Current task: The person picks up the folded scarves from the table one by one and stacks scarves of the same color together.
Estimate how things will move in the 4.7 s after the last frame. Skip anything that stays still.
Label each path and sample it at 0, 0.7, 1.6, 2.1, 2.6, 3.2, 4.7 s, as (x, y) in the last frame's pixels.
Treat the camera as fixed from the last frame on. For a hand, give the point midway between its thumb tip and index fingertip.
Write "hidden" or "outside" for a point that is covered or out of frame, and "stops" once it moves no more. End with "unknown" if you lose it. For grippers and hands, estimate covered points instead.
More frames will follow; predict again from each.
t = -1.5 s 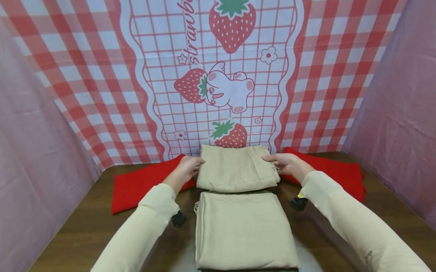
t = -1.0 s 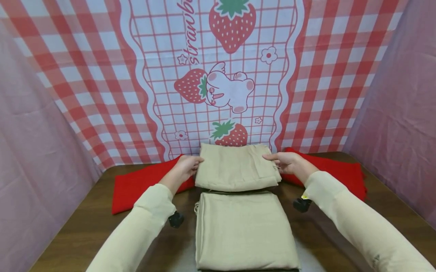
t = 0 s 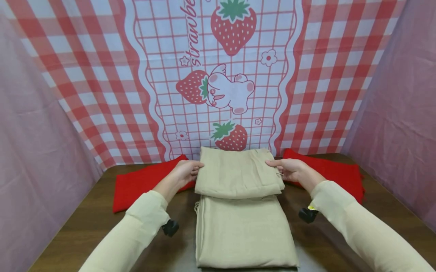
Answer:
folded beige scarf: (238, 173) (239, 178) (241, 185) (242, 188) (243, 192) (245, 202) (244, 221)
left hand: (208, 164) (209, 168) (208, 174) (208, 177) (209, 180) (207, 189) (200, 220)
right hand: (269, 161) (271, 164) (274, 172) (275, 176) (277, 180) (282, 190) (287, 215)

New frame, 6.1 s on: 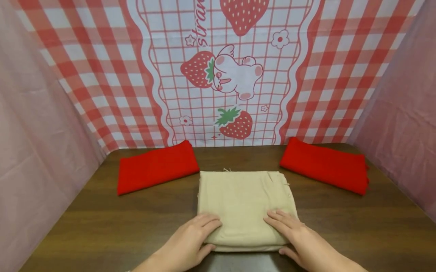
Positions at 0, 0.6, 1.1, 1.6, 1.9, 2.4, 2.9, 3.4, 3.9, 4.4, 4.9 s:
folded beige scarf: (246, 208) (246, 205) (244, 197) (241, 186) (239, 181) (239, 179) (238, 177) (238, 176) (237, 175) stops
folded beige scarf: (247, 249) (247, 246) (245, 235) (242, 220) (240, 213) (240, 211) (239, 208) (239, 206) (238, 206) (239, 204) (239, 201)
left hand: (224, 232) (223, 227) (222, 218) (221, 206) (221, 200) (220, 198) (220, 196) (221, 194) (221, 195) (221, 193) (221, 191)
right hand: (274, 233) (274, 227) (271, 219) (266, 205) (264, 199) unknown

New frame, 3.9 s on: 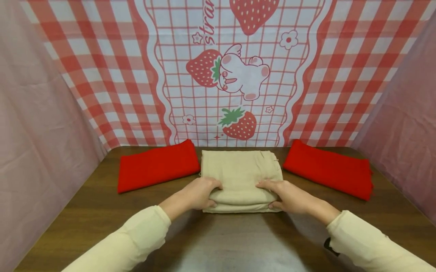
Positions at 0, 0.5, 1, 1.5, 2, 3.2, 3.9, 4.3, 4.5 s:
folded beige scarf: (241, 177) (241, 176) (241, 174) (241, 171) (241, 171) (241, 168) (241, 166) stops
folded beige scarf: (242, 209) (242, 206) (242, 204) (241, 201) (241, 200) (241, 196) (241, 193) stops
left hand: (224, 196) (224, 195) (224, 192) (224, 190) (224, 191) (224, 186) (223, 184) stops
right hand: (265, 195) (265, 193) (264, 191) (264, 189) (264, 187) (263, 184) (262, 182) stops

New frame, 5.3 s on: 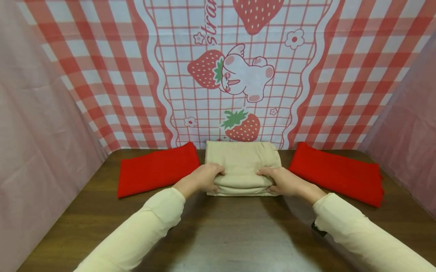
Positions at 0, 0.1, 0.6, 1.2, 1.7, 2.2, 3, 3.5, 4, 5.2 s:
left hand: (226, 182) (226, 182) (226, 180) (226, 179) (226, 178) (226, 176) (226, 176) (225, 178) (222, 182) (206, 184)
right hand: (265, 181) (265, 180) (265, 179) (264, 178) (264, 176) (263, 175) (263, 176) (266, 177) (270, 181) (294, 182)

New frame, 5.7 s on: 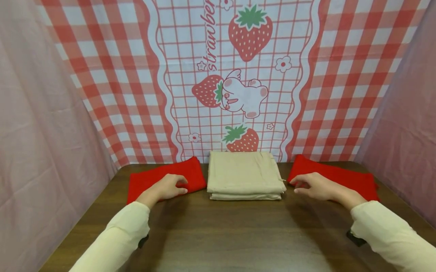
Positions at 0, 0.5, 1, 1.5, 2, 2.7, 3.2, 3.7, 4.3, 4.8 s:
folded red scarf: (333, 180) (333, 180) (333, 180) (333, 180) (333, 180) (333, 180) (331, 183) (333, 187) (334, 192) (336, 195)
left hand: (192, 187) (182, 186) (175, 184) stops
right hand: (295, 188) (301, 182) (309, 177) (324, 177) (333, 178) (331, 182) (332, 185) (333, 191) (335, 197) (336, 200)

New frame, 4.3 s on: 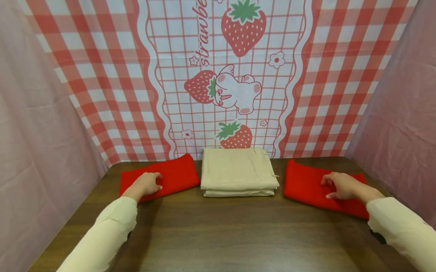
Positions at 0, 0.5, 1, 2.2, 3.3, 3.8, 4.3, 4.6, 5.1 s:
folded red scarf: (326, 187) (328, 190) (329, 192) (330, 197) (331, 205) (330, 211) (331, 216) (330, 219) (330, 222)
right hand: (327, 192) (328, 195) (328, 197) (329, 202) (330, 211) (330, 216) (329, 221) (329, 223) (329, 226)

